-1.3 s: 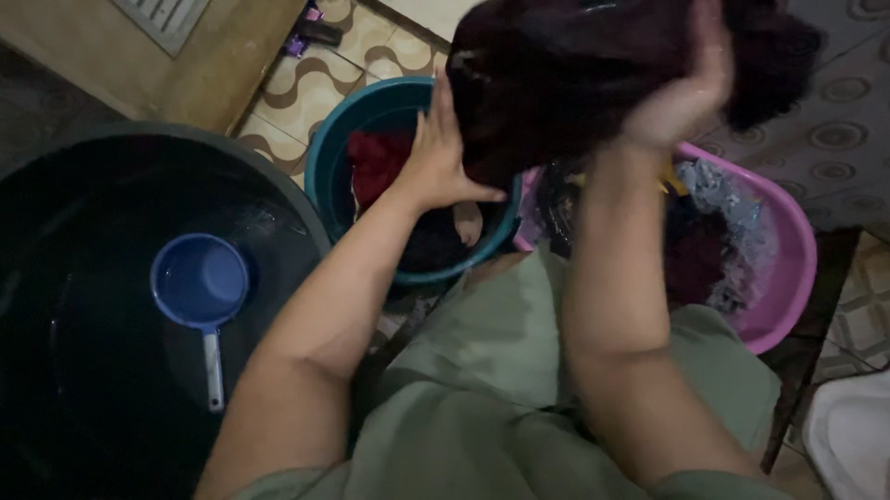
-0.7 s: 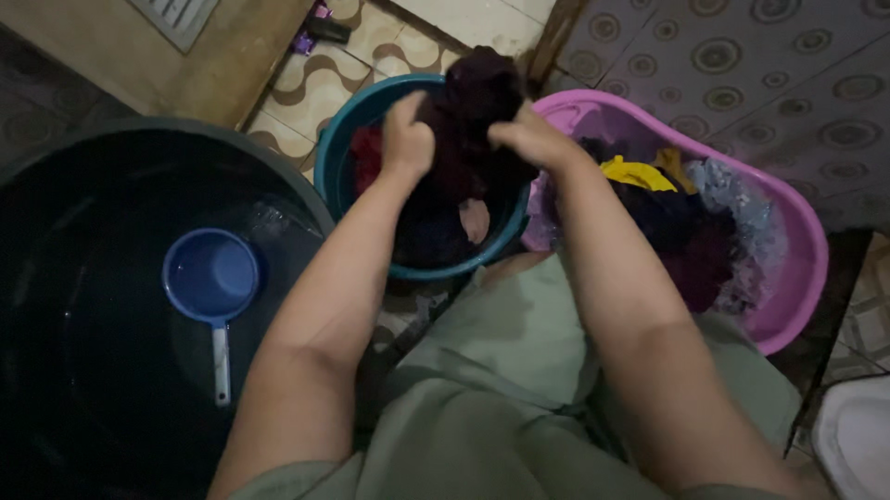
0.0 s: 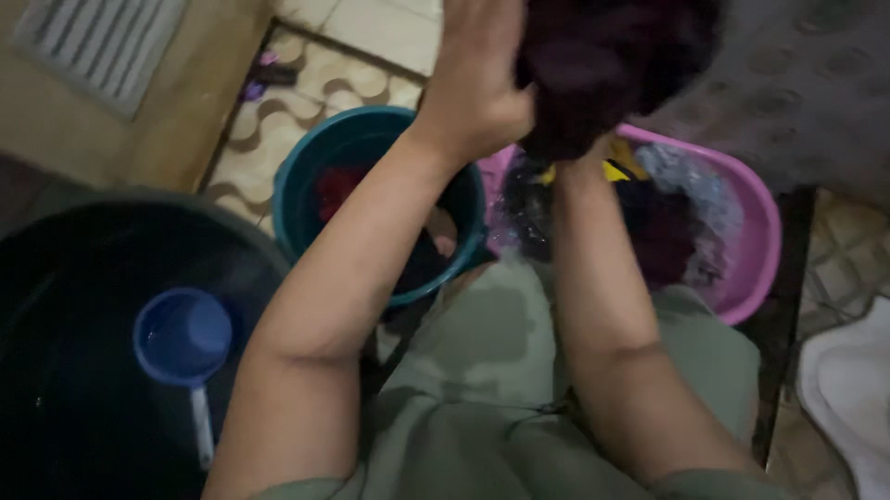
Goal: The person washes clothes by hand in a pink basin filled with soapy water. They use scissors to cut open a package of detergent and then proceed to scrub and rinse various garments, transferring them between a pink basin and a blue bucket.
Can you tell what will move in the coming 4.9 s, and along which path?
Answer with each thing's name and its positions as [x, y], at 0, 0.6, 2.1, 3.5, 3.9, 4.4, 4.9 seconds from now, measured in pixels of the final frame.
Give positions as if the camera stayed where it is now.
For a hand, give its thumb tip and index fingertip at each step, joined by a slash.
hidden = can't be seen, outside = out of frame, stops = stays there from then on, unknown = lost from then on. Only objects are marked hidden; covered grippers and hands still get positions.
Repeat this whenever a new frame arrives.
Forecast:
dark maroon garment: [605, 62] [650, 163] [574, 170] stops
red garment: [338, 192] [338, 192] [360, 244] [384, 149] [398, 160] [441, 168] [622, 192]
left hand: [542, 79]/outside [589, 135]/[600, 75] [336, 164]/[320, 162] [335, 139]/[336, 115] [401, 131]/[417, 137] [457, 148]/[458, 146] [560, 165]/[552, 120]
right hand: [516, 85]/[544, 37] [642, 187]/[676, 147] [338, 200]/[341, 197] [431, 109]/[398, 114] [387, 200]/[385, 187] [447, 202]/[452, 175] [655, 164]/[668, 142]

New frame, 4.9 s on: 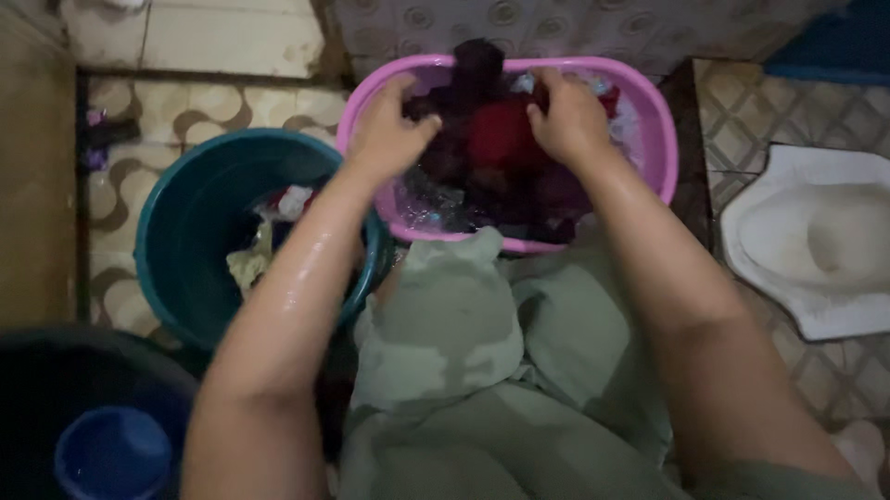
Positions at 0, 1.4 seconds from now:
red garment: [503, 136] [480, 184]
pale yellow cloth: [250, 261] [228, 286]
left hand: [432, 129]/[410, 85] [181, 197]/[163, 208]
right hand: [524, 99]/[529, 74] [223, 246]/[228, 235]

